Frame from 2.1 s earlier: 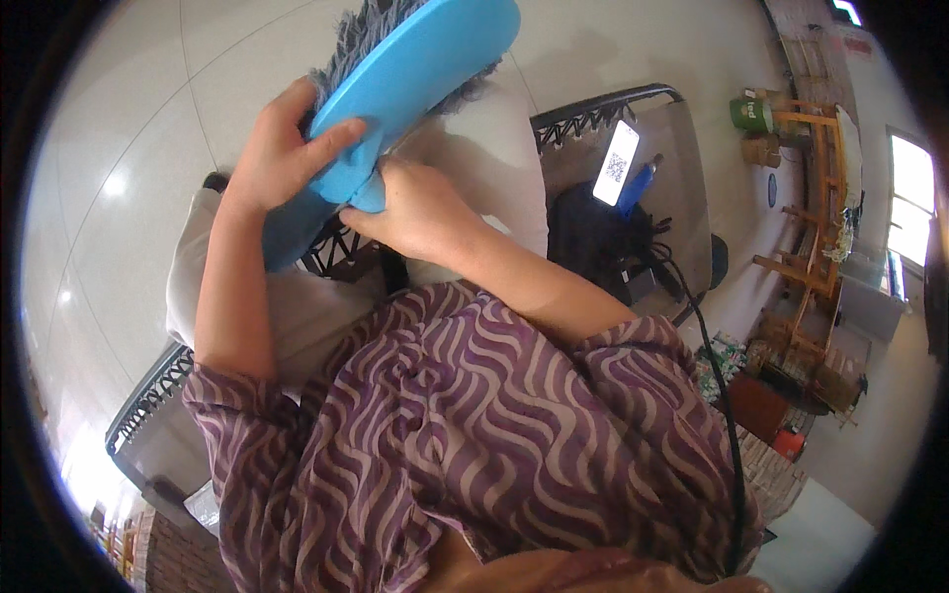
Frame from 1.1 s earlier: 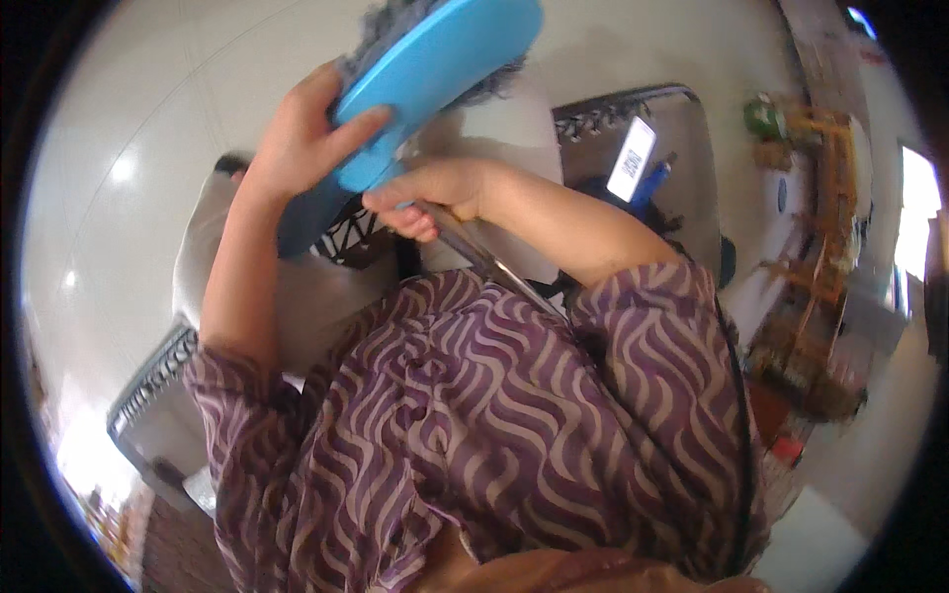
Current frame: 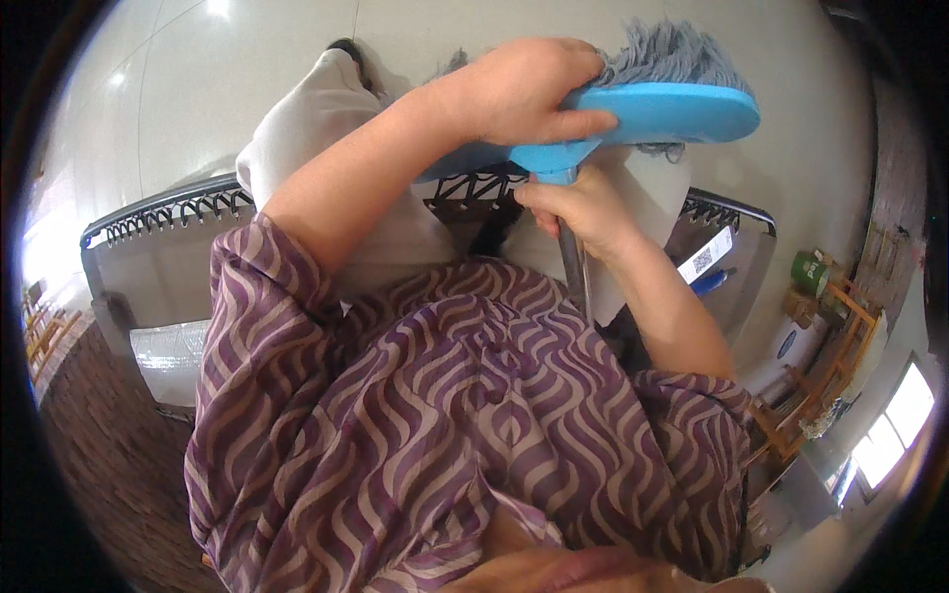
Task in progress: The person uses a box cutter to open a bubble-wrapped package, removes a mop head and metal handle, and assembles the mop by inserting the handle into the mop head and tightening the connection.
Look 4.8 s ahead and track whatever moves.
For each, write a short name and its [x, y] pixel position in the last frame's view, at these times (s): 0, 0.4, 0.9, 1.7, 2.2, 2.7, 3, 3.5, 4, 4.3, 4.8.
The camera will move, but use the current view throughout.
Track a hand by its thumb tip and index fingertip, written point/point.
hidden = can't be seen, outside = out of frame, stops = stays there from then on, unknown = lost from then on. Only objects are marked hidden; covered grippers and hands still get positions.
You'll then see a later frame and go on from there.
blue mop with gray fringe and metal handle: [556, 148] [604, 161] [644, 138] [614, 213] [586, 235] outside outside outside [657, 34] [654, 89] [673, 122]
left hand: [604, 128]/[573, 84] [617, 150]/[606, 111] [659, 144]/[643, 81] [655, 232]/[655, 176] [645, 220]/[624, 160] outside [540, 38]/[530, 21] outside [605, 135]/[605, 116] [699, 46]/outside [738, 131]/[744, 89]
right hand: [520, 192]/[535, 196] [551, 189]/[571, 178] [578, 168]/[586, 152] [534, 229]/[533, 212] [545, 285]/[543, 277] [571, 316]/[569, 305] [576, 277]/[599, 255] [570, 288]/[596, 262] [619, 216]/[618, 209] [610, 250]/[615, 244] [633, 264]/[638, 257]

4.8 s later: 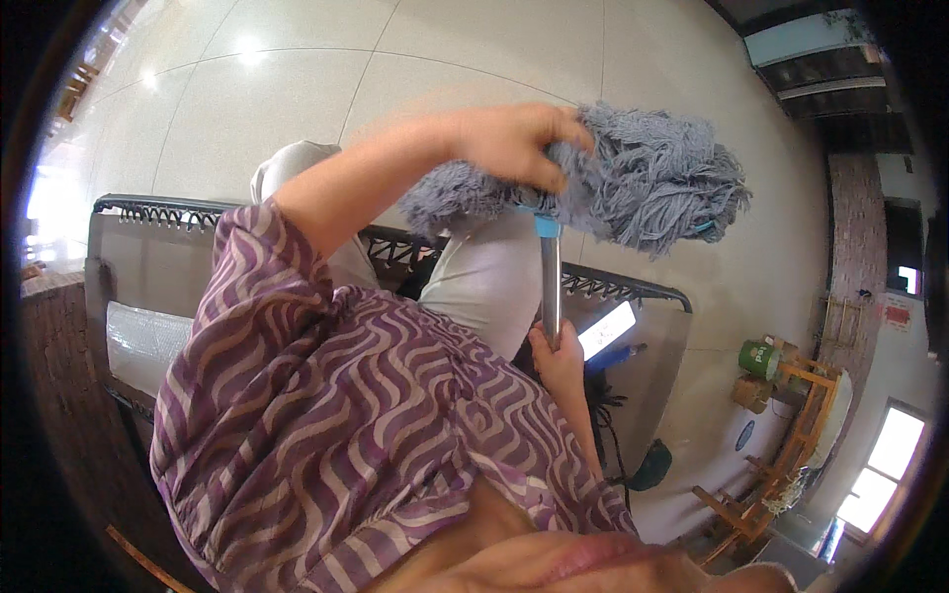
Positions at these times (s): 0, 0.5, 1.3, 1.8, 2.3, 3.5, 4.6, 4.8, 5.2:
blue mop with gray fringe and metal handle: [549, 205] [515, 170] [496, 171] [555, 153] [538, 104] [592, 144] [500, 91] [459, 88] [395, 79]
left hand: [571, 192]/[584, 163] [607, 171]/[615, 134] [580, 141]/[613, 101] [540, 264]/[570, 245] [491, 117]/[473, 67] [506, 162]/[527, 129] [492, 218]/[492, 217] [504, 205]/[515, 229] [443, 130]/[440, 146]
right hand: [532, 332]/[540, 329] [496, 299]/[505, 304] [487, 308]/[501, 309] [518, 288]/[536, 273] [532, 275]/[534, 250] [576, 306]/[551, 280] [503, 247]/[517, 221] [485, 261]/[504, 214] [512, 379]/[516, 335]

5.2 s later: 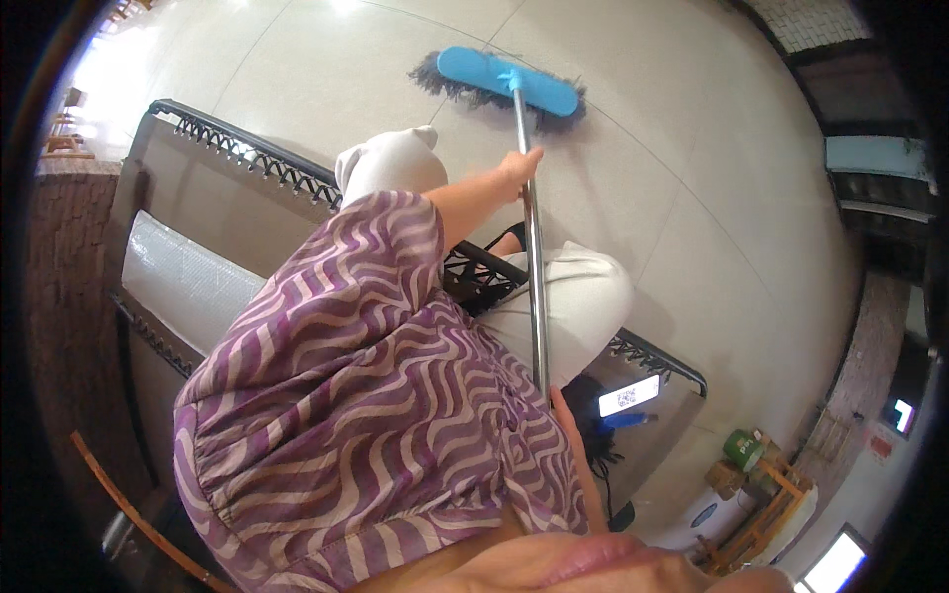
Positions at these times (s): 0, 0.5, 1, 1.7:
blue mop with gray fringe and metal handle: [516, 92] [520, 43] [520, 66] [511, 33]
left hand: [541, 156]/[531, 169] [556, 171]/[547, 173] [548, 197]/[545, 206] [533, 163]/[532, 171]
right hand: [536, 415]/[551, 375] [565, 307]/[575, 279] [541, 359]/[563, 323] [539, 367]/[546, 327]

